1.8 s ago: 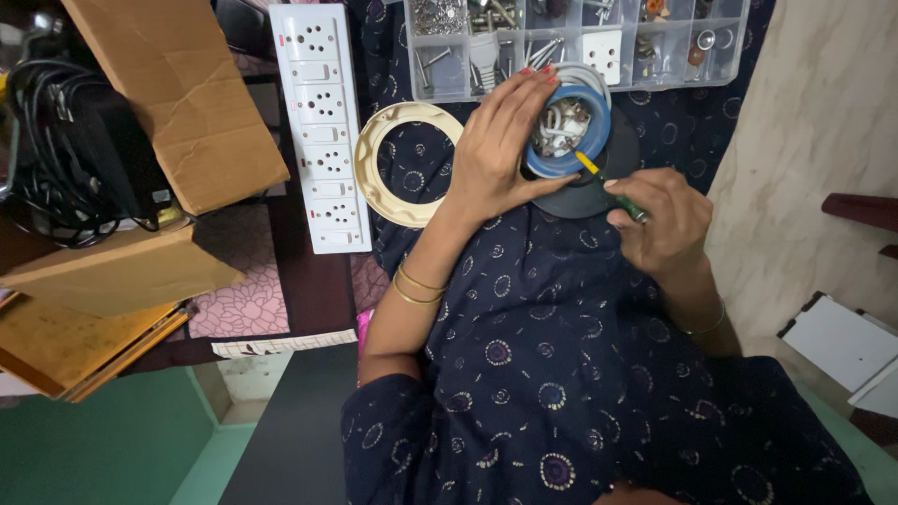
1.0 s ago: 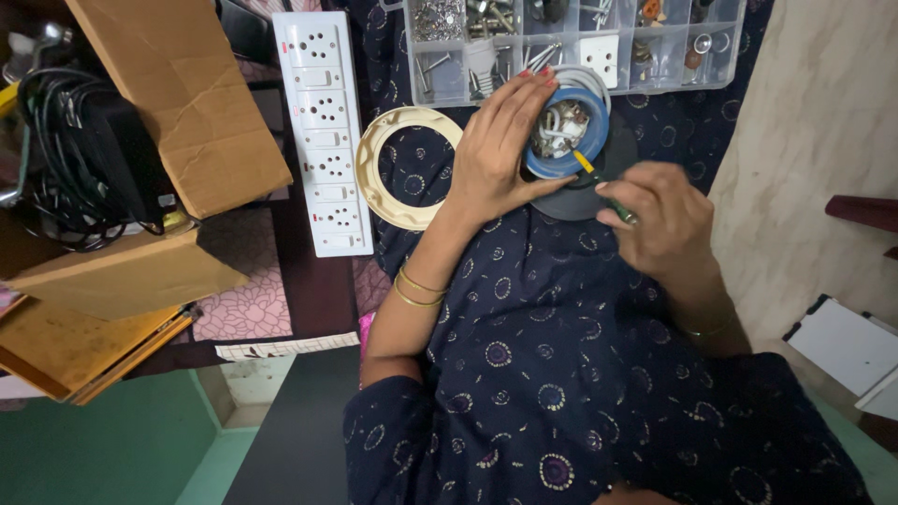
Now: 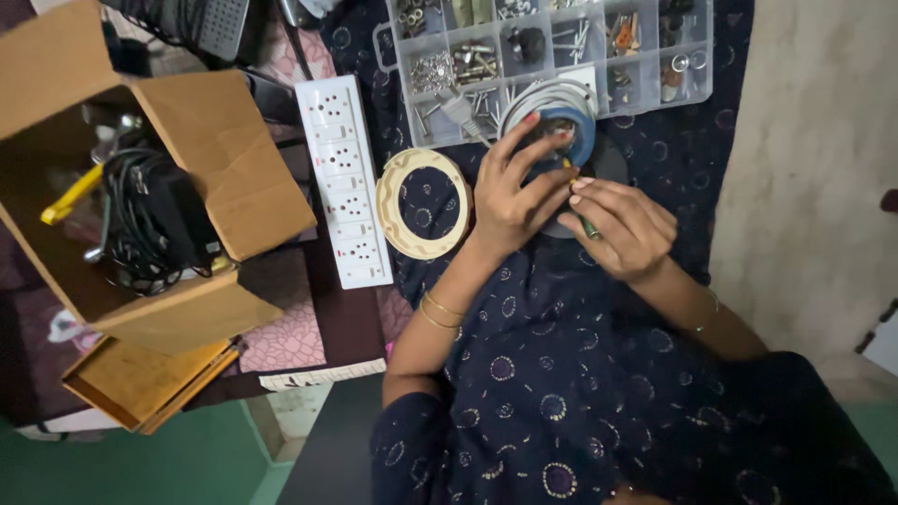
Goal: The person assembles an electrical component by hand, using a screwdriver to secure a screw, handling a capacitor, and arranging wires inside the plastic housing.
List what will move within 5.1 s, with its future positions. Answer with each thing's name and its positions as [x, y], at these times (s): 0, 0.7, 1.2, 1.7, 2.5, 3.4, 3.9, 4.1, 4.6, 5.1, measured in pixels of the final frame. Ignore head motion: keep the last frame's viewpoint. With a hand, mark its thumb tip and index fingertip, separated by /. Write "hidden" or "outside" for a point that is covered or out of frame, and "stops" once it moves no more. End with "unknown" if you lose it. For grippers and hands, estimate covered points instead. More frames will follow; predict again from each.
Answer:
yellow and green screwdriver: [575, 189] [578, 173] [573, 168] [570, 172] [569, 173] [579, 178] [570, 182] [580, 194] [591, 188] [598, 181]
blue reel with white cable: [553, 126] [544, 126] [544, 126] [544, 126] [544, 126] [544, 126] [544, 126] [554, 142] [541, 139] [551, 148]
left hand: [571, 185]/[570, 168] [565, 195]/[569, 169] [558, 186]/[578, 163] [579, 204]/[584, 169] [571, 210]/[588, 175] [579, 212]/[552, 192] [559, 191]/[562, 179] [561, 214]/[556, 120] [568, 188]/[522, 122] [559, 193]/[572, 107]
right hand: [558, 210]/[576, 195] [581, 221]/[573, 211] [574, 223]/[568, 207] [566, 219]/[580, 210] [569, 232]/[561, 220] [588, 223]/[580, 204] [598, 225]/[584, 207] [590, 227]/[588, 209] [602, 217]/[598, 201] [609, 213]/[608, 188]

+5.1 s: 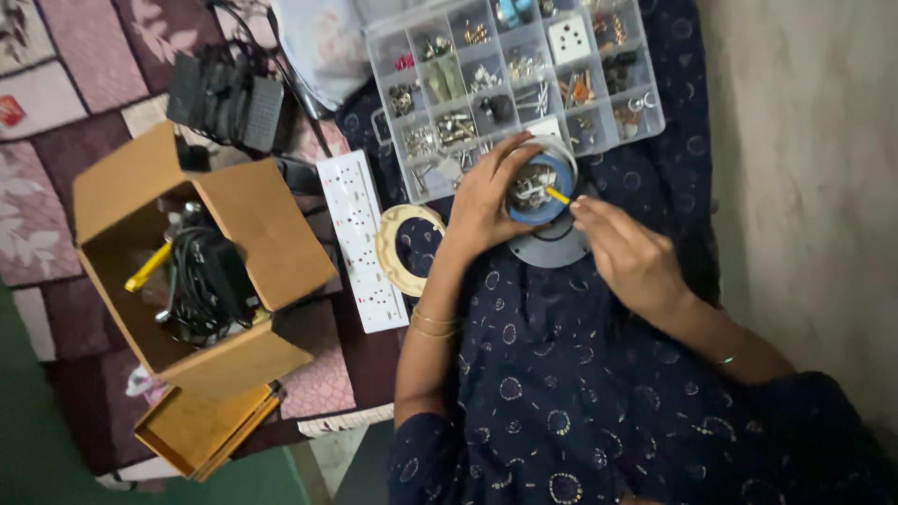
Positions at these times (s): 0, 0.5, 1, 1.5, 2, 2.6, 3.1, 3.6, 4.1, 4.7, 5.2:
yellow and green screwdriver: [567, 202] [577, 198] [575, 190] [576, 191] [567, 185] [569, 183] [562, 184] [562, 182] [565, 184] [561, 189] [602, 211]
left hand: [544, 219]/[536, 147] [552, 205]/[515, 142] [557, 204]/[513, 145] [560, 204]/[512, 146] [562, 200]/[512, 147] [561, 198]/[511, 150] [559, 200]/[512, 153] [557, 203]/[507, 157] [557, 206]/[508, 160] [562, 206]/[511, 160] [560, 208]/[520, 151]
right hand: [582, 228]/[575, 207] [592, 221]/[584, 204] [583, 210]/[586, 192] [586, 210]/[588, 190] [584, 203]/[570, 179] [569, 186]/[593, 198] [581, 204]/[587, 201] [581, 193]/[588, 192] [565, 183]/[577, 203] [559, 191]/[563, 212] [603, 229]/[603, 211]

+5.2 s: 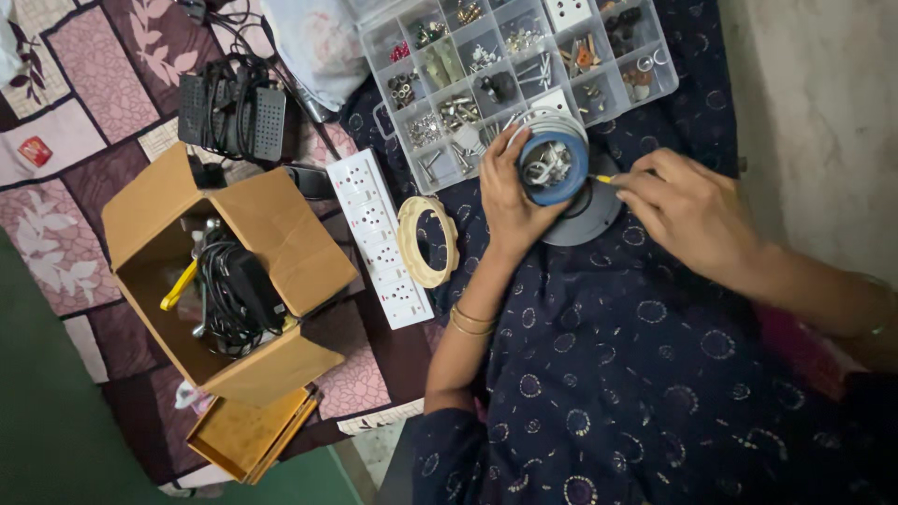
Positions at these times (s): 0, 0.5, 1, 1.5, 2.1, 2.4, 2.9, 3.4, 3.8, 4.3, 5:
yellow and green screwdriver: [615, 182] [588, 175] [580, 174] [579, 173] [586, 169] [581, 163] [579, 162] [682, 136] [662, 152] [635, 173] [624, 256]
blue reel with white cable: [551, 160] [551, 162] [555, 160] [556, 162] [555, 163] [552, 161] [553, 164] [566, 174] [591, 186] [578, 198] [489, 192]
left hand: [571, 185]/[522, 131] [573, 190]/[530, 132] [577, 193]/[533, 133] [576, 198]/[533, 135] [574, 199]/[536, 136] [578, 187]/[524, 136] [577, 189]/[524, 140] [598, 206]/[530, 141] [614, 252]/[524, 127] [559, 198]/[507, 141] [462, 193]/[431, 144]
right hand: [618, 202]/[616, 183] [597, 198]/[585, 179] [592, 198]/[581, 181] [591, 200]/[581, 180] [608, 183]/[606, 173] [601, 175]/[608, 175] [590, 160]/[603, 166] [661, 143]/[658, 134] [627, 179]/[600, 143] [606, 226]/[611, 144] [596, 255]/[579, 246]

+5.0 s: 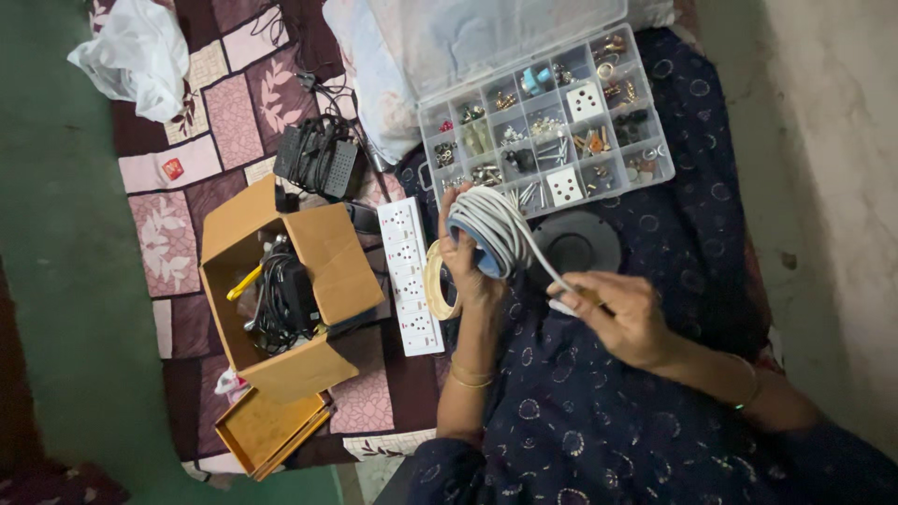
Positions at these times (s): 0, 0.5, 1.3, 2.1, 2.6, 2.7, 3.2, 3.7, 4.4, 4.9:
yellow and green screwdriver: [592, 297] [604, 283] [625, 258] [608, 242] [624, 244] [627, 237] [657, 216] [677, 216] [678, 222] [607, 248]
blue reel with white cable: [490, 231] [505, 238] [541, 298] [550, 271] [570, 258] [575, 257] [613, 236] [634, 225] [629, 235] [570, 257]
cream plastic housing ring: [442, 279] [442, 279] [442, 279] [442, 279] [442, 279] [442, 279] [442, 279] [463, 277] [545, 266] [579, 254]
left hand: [469, 230]/[454, 191] [502, 222]/[546, 200] [529, 281]/[557, 254] [538, 252]/[536, 210] [553, 257]/[523, 204] [540, 250]/[522, 202] [432, 255]/[411, 238] [445, 274]/[433, 266] [490, 242]/[497, 228] [521, 229]/[536, 217]
right hand: [568, 292]/[556, 285] [544, 291]/[545, 279] [579, 252]/[577, 224] [576, 299]/[573, 197] [577, 245]/[568, 215] [583, 238]/[570, 214] [630, 214]/[617, 224] [657, 205]/[633, 212] [653, 212]/[635, 199] [573, 248]/[591, 215]

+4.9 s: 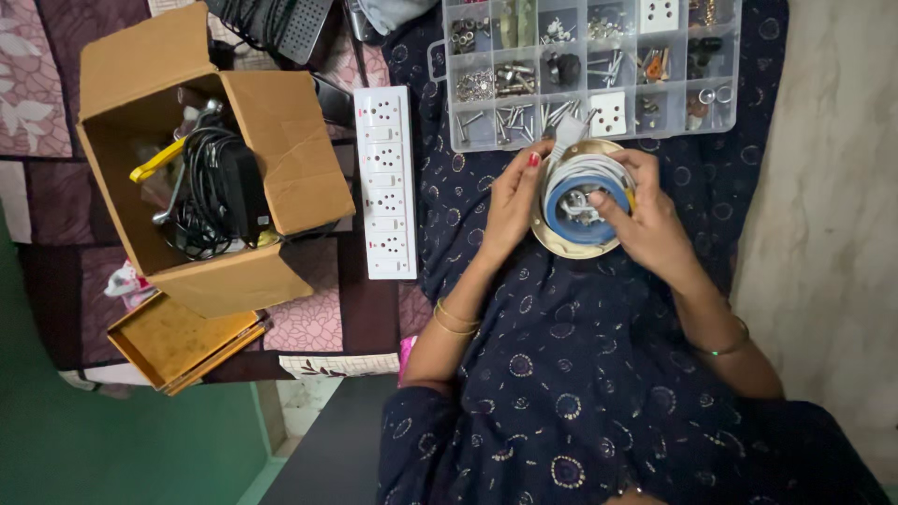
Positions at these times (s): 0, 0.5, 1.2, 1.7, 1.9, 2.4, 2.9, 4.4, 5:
yellow and green screwdriver: [631, 201] [634, 211] [639, 227] [636, 218] [638, 215] [630, 210] [662, 209] [702, 281] [648, 172]
blue reel with white cable: [586, 203] [586, 206] [596, 222] [597, 209] [595, 208] [589, 201] [583, 201] [601, 207] [573, 154]
cream plastic housing ring: [584, 199] [589, 198] [598, 207] [597, 200] [594, 201] [595, 199] [584, 199] [597, 226] [577, 152]
left hand: [536, 160]/[552, 148] [542, 168]/[556, 152] [553, 185]/[563, 165] [554, 183]/[563, 159] [559, 183]/[562, 154] [582, 210]/[559, 168] [568, 205]/[550, 163] [535, 218]/[542, 210] [492, 141]/[502, 135]
right hand: [595, 195]/[621, 159] [591, 196]/[603, 157] [613, 218]/[626, 176] [616, 203]/[624, 167] [612, 189]/[625, 163] [600, 190]/[620, 162] [620, 214]/[662, 158] [633, 245]/[667, 220] [608, 164]/[632, 132]

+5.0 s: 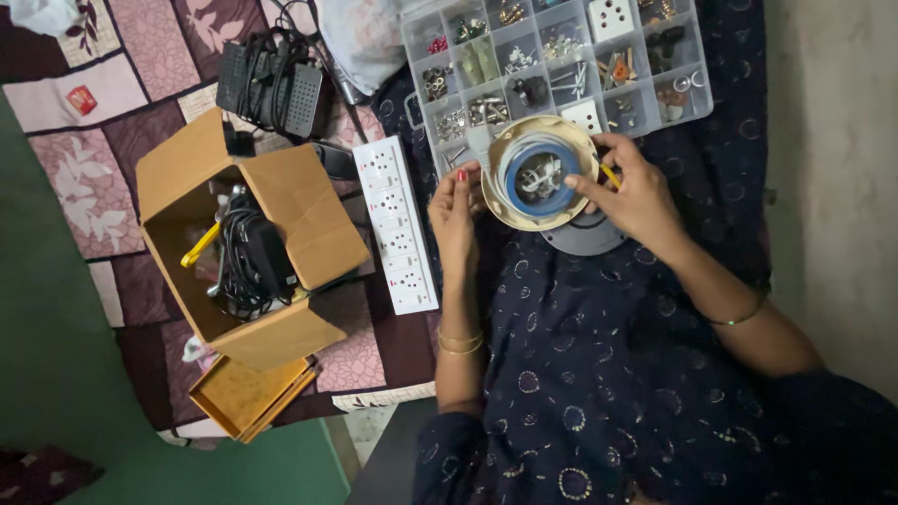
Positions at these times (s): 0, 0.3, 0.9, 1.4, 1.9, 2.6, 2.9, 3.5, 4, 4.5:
yellow and green screwdriver: [613, 178] [605, 180] [611, 179] [594, 170] [585, 153] [586, 149] [586, 153] [640, 169] [518, 270] hidden
blue reel with white cable: [540, 174] [531, 181] [538, 183] [530, 180] [539, 186] [539, 189] [541, 195] [476, 198] [456, 189] [461, 195]
cream plastic housing ring: [542, 173] [534, 180] [539, 183] [533, 181] [544, 186] [541, 189] [541, 195] [480, 196] [456, 189] [462, 195]
left hand: [463, 177]/[474, 168] [484, 178]/[477, 163] [490, 161]/[485, 156] [481, 160]/[475, 151] [494, 151]/[485, 145] [499, 132]/[490, 132] [510, 152]/[504, 150] [424, 193]/[437, 190] [401, 210]/[411, 210] [404, 210]/[416, 202]
right hand: [571, 179]/[591, 143] [561, 188]/[585, 142] [564, 190]/[581, 148] [553, 190]/[582, 144] [556, 165]/[569, 126] [568, 147]/[559, 129] [564, 148]/[555, 132] [608, 170]/[615, 137] [533, 292]/[515, 267] [609, 258]/[604, 179]

